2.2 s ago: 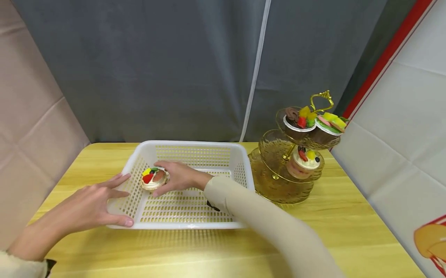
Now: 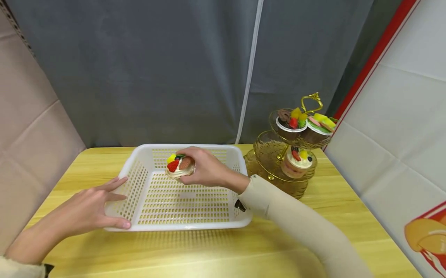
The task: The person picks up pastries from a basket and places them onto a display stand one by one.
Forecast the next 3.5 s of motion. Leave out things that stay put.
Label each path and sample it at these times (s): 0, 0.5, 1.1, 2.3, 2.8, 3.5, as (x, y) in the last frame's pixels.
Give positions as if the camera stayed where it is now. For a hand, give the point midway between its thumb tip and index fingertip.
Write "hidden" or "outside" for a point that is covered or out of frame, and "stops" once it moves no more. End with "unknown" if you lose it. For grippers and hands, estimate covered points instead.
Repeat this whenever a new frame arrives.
cream cupcake with fruit topping: (179, 166) (199, 162) (229, 159) (269, 159) (273, 159) (273, 158)
right hand: (175, 169) (195, 163) (227, 159) (268, 159) (273, 159) (274, 159)

